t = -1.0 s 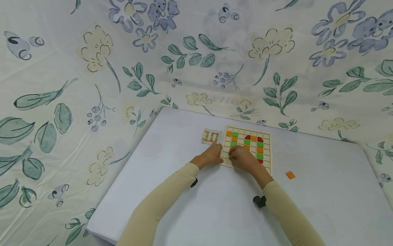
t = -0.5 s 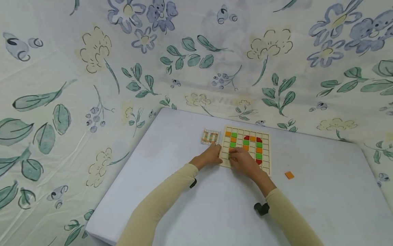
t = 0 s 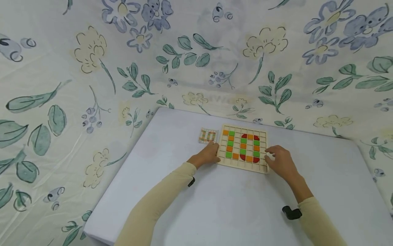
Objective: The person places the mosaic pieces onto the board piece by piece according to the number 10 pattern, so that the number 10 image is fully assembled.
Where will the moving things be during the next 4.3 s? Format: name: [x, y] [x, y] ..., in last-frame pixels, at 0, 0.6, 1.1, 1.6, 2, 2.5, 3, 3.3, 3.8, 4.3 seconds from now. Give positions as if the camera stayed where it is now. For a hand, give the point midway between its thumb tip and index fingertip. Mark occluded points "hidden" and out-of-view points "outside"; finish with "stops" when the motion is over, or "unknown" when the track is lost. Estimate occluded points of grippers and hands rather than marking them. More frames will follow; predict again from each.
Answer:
orange square mosaic tile: [287, 170] [288, 168] [287, 170] [286, 168] [271, 158] [241, 152] [223, 152] [221, 152] [221, 153] hidden
right hand: [253, 154] [272, 169] [274, 169] [272, 165] [256, 156] [228, 150] [210, 152] stops

